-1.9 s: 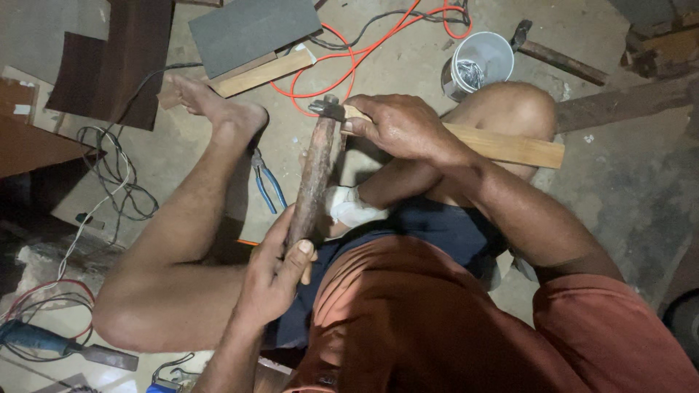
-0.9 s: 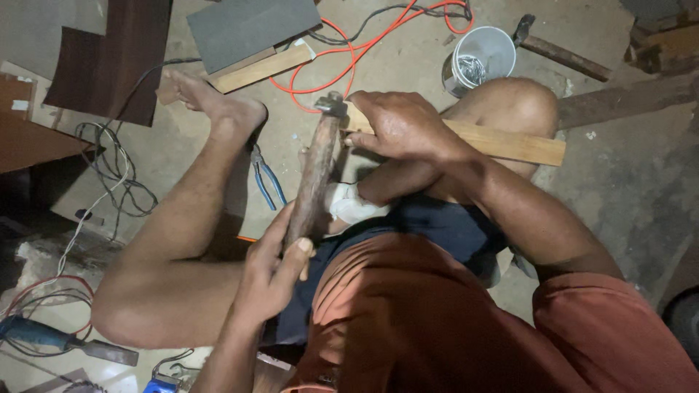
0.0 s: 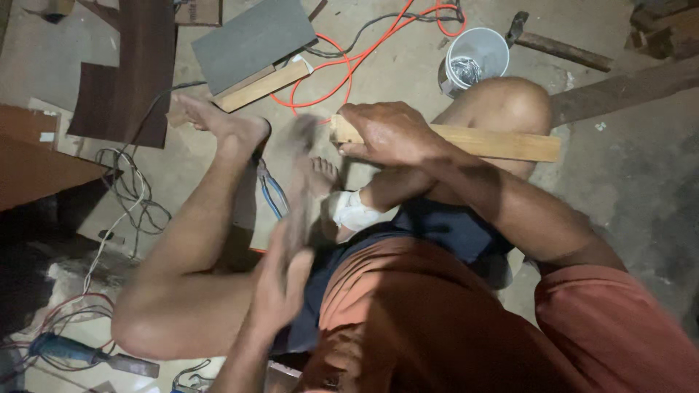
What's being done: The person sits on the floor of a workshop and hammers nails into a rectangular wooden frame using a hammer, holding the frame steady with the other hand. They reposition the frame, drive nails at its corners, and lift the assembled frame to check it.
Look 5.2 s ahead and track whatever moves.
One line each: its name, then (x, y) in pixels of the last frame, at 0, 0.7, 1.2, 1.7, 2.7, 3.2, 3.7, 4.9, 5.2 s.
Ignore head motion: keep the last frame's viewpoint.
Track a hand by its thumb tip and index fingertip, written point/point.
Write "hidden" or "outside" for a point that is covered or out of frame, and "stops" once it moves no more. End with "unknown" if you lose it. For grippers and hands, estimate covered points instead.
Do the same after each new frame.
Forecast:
wooden-handled hammer: (299, 191) (318, 217) (339, 233) (316, 202) (311, 210) (344, 232) (336, 236) (314, 180) (315, 155)
L-shaped wooden frame: (459, 140) (457, 141) (465, 142) (463, 144) (469, 149) (467, 153) (466, 154) (471, 150) (475, 144)
left hand: (303, 261)/(286, 229) (295, 252)/(289, 227) (282, 240)/(298, 215) (279, 231)/(283, 207) (272, 229)/(269, 204) (284, 230)/(296, 207) (273, 229)/(286, 209) (299, 222)/(297, 200) (329, 204)/(344, 189)
right hand: (344, 152)/(352, 121) (358, 154)/(343, 116) (365, 154)/(355, 123) (364, 148)/(357, 121) (368, 151)/(356, 120) (371, 152)/(361, 120) (370, 150)/(362, 121) (369, 128)/(369, 95) (362, 117)/(370, 86)

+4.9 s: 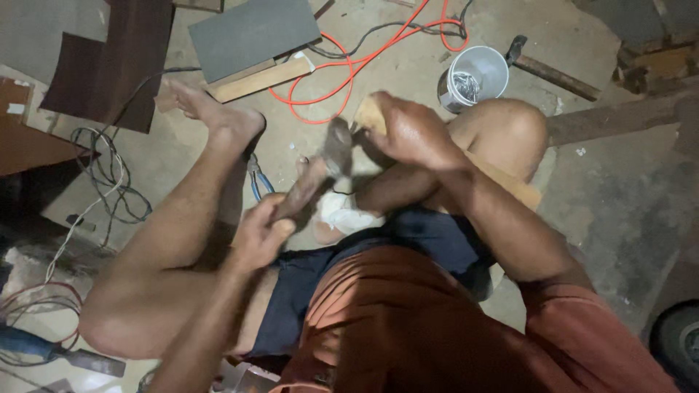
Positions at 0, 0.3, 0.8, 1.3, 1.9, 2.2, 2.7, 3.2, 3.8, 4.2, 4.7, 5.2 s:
wooden-handled hammer: (311, 180) (315, 155) (307, 164) (293, 169) (337, 164) (343, 159) (351, 160) (334, 167) (317, 188) (309, 180) (290, 181) (291, 190)
L-shaped wooden frame: (470, 164) (473, 158) (454, 149) (455, 148) (384, 119) (390, 122) (397, 121) (462, 126) (457, 126) (459, 133) (456, 138) (452, 140)
left hand: (293, 221)/(292, 199) (326, 205)/(340, 191) (323, 202)/(340, 199) (307, 210)/(324, 200) (340, 211)/(340, 202) (347, 211)/(348, 205) (356, 214)/(350, 202) (336, 219)/(337, 220) (287, 222)/(274, 195) (279, 220)/(271, 195) (277, 244)/(289, 219) (276, 272)/(273, 230)
right hand: (371, 133)/(374, 100) (365, 121)/(375, 92) (352, 128)/(361, 98) (350, 130)/(357, 95) (378, 146)/(373, 101) (385, 151)/(377, 104) (393, 148)/(382, 105) (374, 152)/(361, 110) (366, 143)/(363, 117) (366, 144)/(359, 119) (365, 145)/(360, 121) (360, 150)/(347, 122)

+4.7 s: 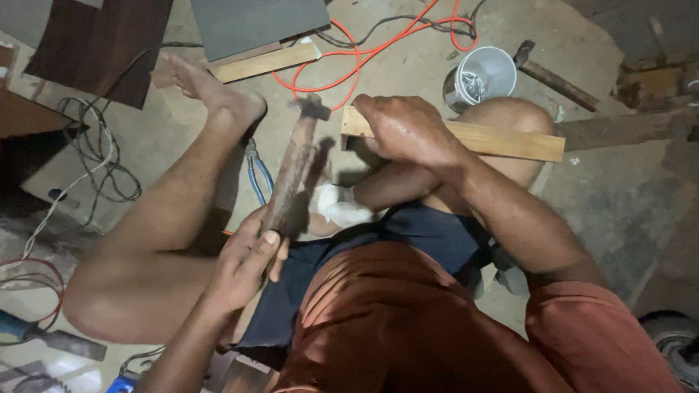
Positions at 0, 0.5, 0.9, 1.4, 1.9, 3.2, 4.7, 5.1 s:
wooden-handled hammer: (293, 169) (295, 178) (295, 175) (194, 243) (245, 293) (310, 186) (290, 186) (290, 186)
L-shaped wooden frame: (464, 136) (460, 138) (457, 139) (456, 140) (454, 140) (458, 137) (425, 76) (423, 86)
left hand: (277, 233)/(289, 208) (275, 262)/(274, 219) (279, 261)/(282, 216) (270, 278)/(268, 233) (280, 282)/(275, 232) (283, 244)/(279, 211) (265, 166)/(271, 147) (225, 144)/(214, 126)
right hand: (371, 138)/(368, 113) (366, 142)/(354, 113) (364, 144)/(355, 113) (364, 141)/(354, 112) (365, 140)/(354, 113) (369, 142)/(360, 120) (404, 91)/(405, 77) (404, 82)/(398, 68)

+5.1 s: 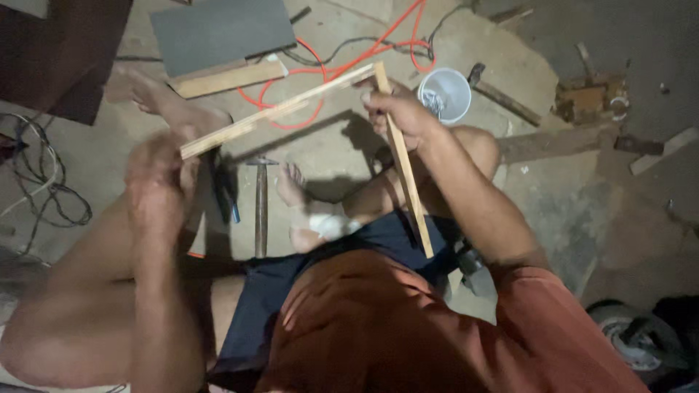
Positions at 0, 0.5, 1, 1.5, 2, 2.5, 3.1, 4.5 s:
L-shaped wooden frame: (388, 104) (391, 132) (384, 135) (389, 125) (441, 127) (422, 131) (396, 100) (357, 84)
wooden strip with dark brown face: (191, 76) (191, 76) (191, 76) (191, 76) (173, 80) (116, 60) (252, 95) (263, 123)
left hand: (190, 161)/(178, 142) (336, 229)/(335, 204) (327, 194)/(325, 173) (152, 103)/(144, 90) (140, 88)/(143, 79) (76, 77)/(62, 50) (263, 119)/(241, 73) (283, 139)/(256, 99)
right hand: (370, 100)/(363, 86) (418, 73)/(412, 78) (368, 150)/(355, 126) (376, 135)/(364, 117) (441, 132)/(427, 116) (415, 135)/(405, 117) (390, 104)/(382, 91) (344, 88)/(341, 86)

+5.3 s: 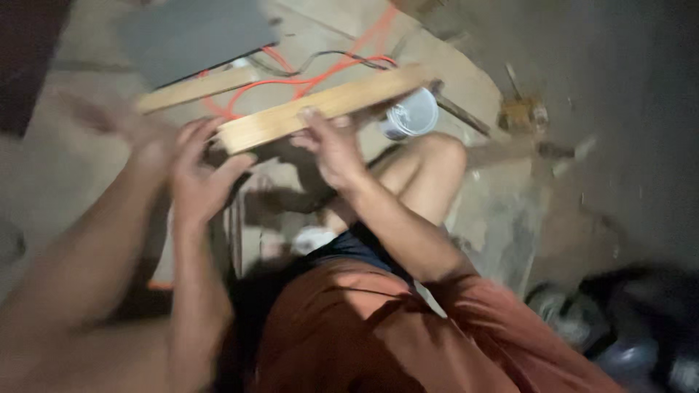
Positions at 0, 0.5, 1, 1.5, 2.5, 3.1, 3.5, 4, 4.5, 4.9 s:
wooden-handled hammer: (235, 235) (235, 235) (235, 235) (235, 235) (235, 235) (235, 235) hidden hidden hidden (225, 224)
L-shaped wooden frame: (325, 107) (309, 120) (310, 121) (316, 115) (309, 117) (311, 108) (336, 99) (339, 101) (337, 99) (332, 104)
wooden strip with dark brown face: (218, 142) hidden hidden hidden hidden (223, 142) (230, 132) (231, 134) (229, 134) (227, 153)
small metal nail: hidden hidden hidden hidden (405, 110) (331, 96) (230, 109) (234, 108) (231, 112) (227, 121)
left hand: (246, 158)/(220, 122) (219, 165)/(189, 141) (214, 169)/(187, 139) (223, 165)/(190, 134) (219, 167)/(189, 135) (248, 151)/(223, 117) (255, 145)/(227, 108) (258, 147)/(230, 109) (256, 146)/(226, 107) (229, 184)/(211, 172)
right hand: (309, 113)/(304, 111) (310, 170)/(303, 159) (389, 116)/(390, 115) (373, 115)/(376, 112) (402, 106)/(404, 104) (343, 94)/(348, 88) (236, 108)/(232, 93) (242, 105)/(236, 90) (238, 109)/(230, 89) (237, 117)/(222, 91)

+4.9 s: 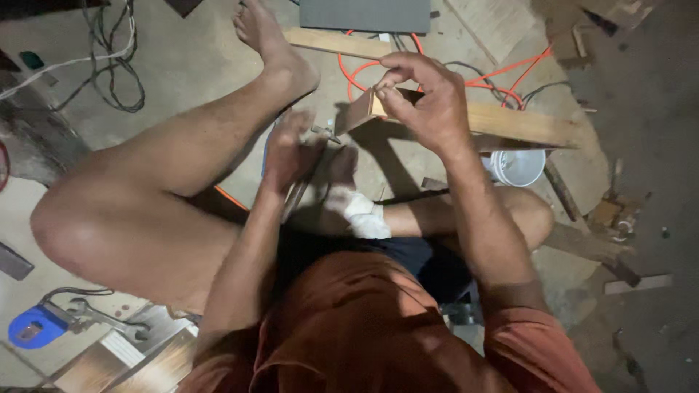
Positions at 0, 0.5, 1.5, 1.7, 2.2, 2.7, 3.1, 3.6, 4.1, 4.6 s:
wooden-handled hammer: (306, 175) (305, 158) (295, 143) (295, 147) (288, 152) (334, 51) (390, 41) (409, 43) stops
wooden strip with dark brown face: (355, 115) (355, 115) hidden hidden hidden (364, 104) (390, 104) (401, 107) stops
small metal nail: (375, 90) (370, 87) (363, 92) (357, 95) (357, 92) hidden hidden hidden hidden hidden
left hand: (329, 143)/(320, 124) (308, 182)/(302, 175) (314, 202)/(315, 179) (315, 209)/(312, 172) (309, 213)/(311, 178) (357, 122)/(340, 79) (397, 122)/(374, 83) (405, 127)/(380, 91) (406, 126)/(382, 81) (407, 125)/(383, 78)
right hand: (385, 90)/(388, 61) (374, 88)/(377, 43) (359, 97)/(367, 36) (357, 101)/(365, 37) (359, 96)/(364, 38) (372, 117)/(372, 68) (394, 121)/(401, 73) (407, 123)/(411, 83) stops

